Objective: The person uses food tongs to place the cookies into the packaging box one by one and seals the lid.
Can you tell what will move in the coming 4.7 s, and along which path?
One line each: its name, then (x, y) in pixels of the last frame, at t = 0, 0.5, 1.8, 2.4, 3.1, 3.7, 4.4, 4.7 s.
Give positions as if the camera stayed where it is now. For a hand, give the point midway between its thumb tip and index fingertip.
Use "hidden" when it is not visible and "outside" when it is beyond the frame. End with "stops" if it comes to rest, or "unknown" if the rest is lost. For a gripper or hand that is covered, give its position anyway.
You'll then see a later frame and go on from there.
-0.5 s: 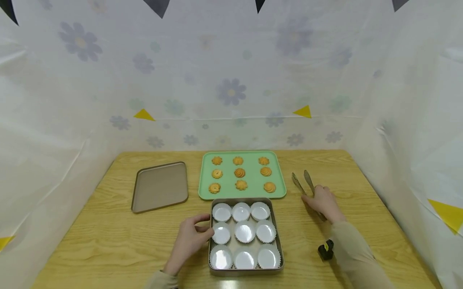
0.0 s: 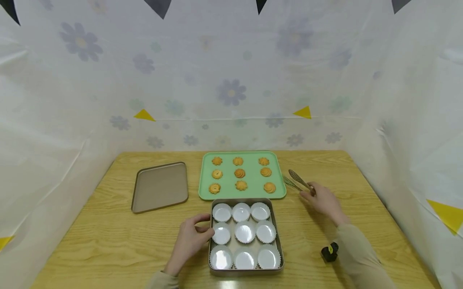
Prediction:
metal food tongs: (301, 185) (290, 191) (285, 190) (285, 190) (283, 188) (284, 190) (283, 186) (284, 184)
right hand: (306, 190) (295, 194) (289, 197) (290, 193) (288, 192) (288, 195) (288, 192) (288, 189)

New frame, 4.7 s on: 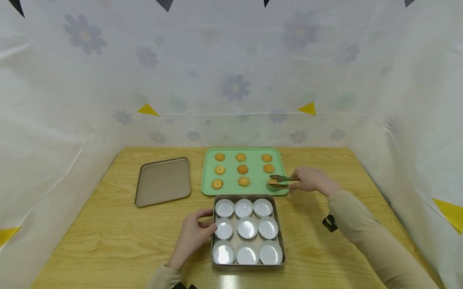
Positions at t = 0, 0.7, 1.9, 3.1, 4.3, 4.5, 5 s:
metal food tongs: (287, 181) (256, 190) (239, 205) (238, 205) (285, 173) stops
round golden cookie: (273, 182) (242, 191) (226, 207) (226, 209) stops
right hand: (291, 186) (267, 196) (248, 207) (247, 206) (289, 178) stops

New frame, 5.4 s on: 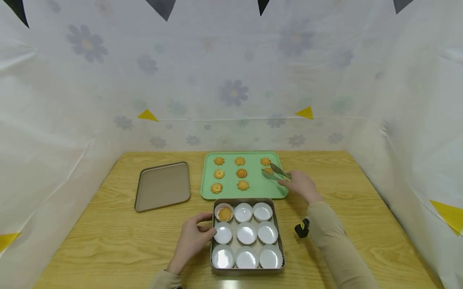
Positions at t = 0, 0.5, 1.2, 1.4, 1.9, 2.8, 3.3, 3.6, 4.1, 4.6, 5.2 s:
metal food tongs: (279, 175) (279, 175) (279, 175) (279, 176) (280, 176) (279, 178) (275, 186) (269, 195) (263, 207) (258, 211) (256, 211)
round golden cookie: (268, 171) (269, 170) (269, 170) (269, 171) (270, 171) (266, 173) (260, 181) (253, 191) (248, 205) (244, 210) (242, 210)
right hand: (284, 181) (283, 179) (283, 180) (283, 180) (283, 181) (284, 186) (281, 194) (277, 204) (271, 213) (270, 219) (267, 219)

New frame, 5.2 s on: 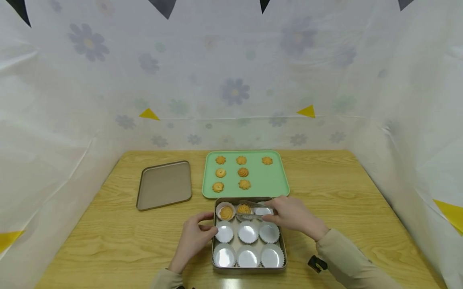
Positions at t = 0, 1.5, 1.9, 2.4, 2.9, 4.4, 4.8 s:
metal food tongs: (258, 210) (261, 200) (274, 183) (281, 169) (278, 164) stops
right hand: (268, 218) (268, 205) (279, 190) (286, 176) (283, 173) (283, 164) (286, 172)

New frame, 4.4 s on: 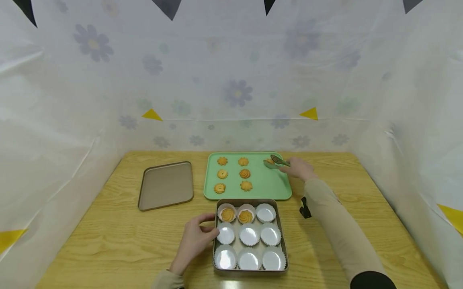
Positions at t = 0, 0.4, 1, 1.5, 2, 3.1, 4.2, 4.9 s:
metal food tongs: (279, 164) (281, 166) (283, 168) (285, 171) (285, 176) (285, 199) (280, 207) (278, 207)
flower-shaped golden cookie: (271, 161) (271, 162) (271, 163) (271, 166) (270, 170) (266, 196) (266, 210) (263, 210)
right hand: (285, 166) (288, 174) (291, 177) (295, 182) (291, 186) (294, 201) (290, 210) (287, 211)

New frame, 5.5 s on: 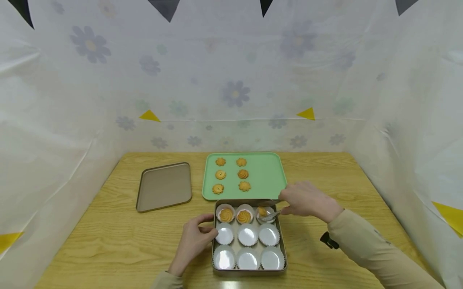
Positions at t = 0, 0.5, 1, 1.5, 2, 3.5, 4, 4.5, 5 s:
metal food tongs: (276, 208) (275, 209) (276, 212) (276, 216) (277, 221) (275, 213) (274, 206) (274, 207) (276, 195)
flower-shaped golden cookie: (263, 212) (265, 216) (265, 221) (266, 224) (265, 226) (262, 217) (262, 210) (263, 210) (263, 216)
right hand: (287, 212) (287, 212) (289, 215) (290, 219) (292, 225) (293, 213) (292, 208) (292, 208) (286, 200)

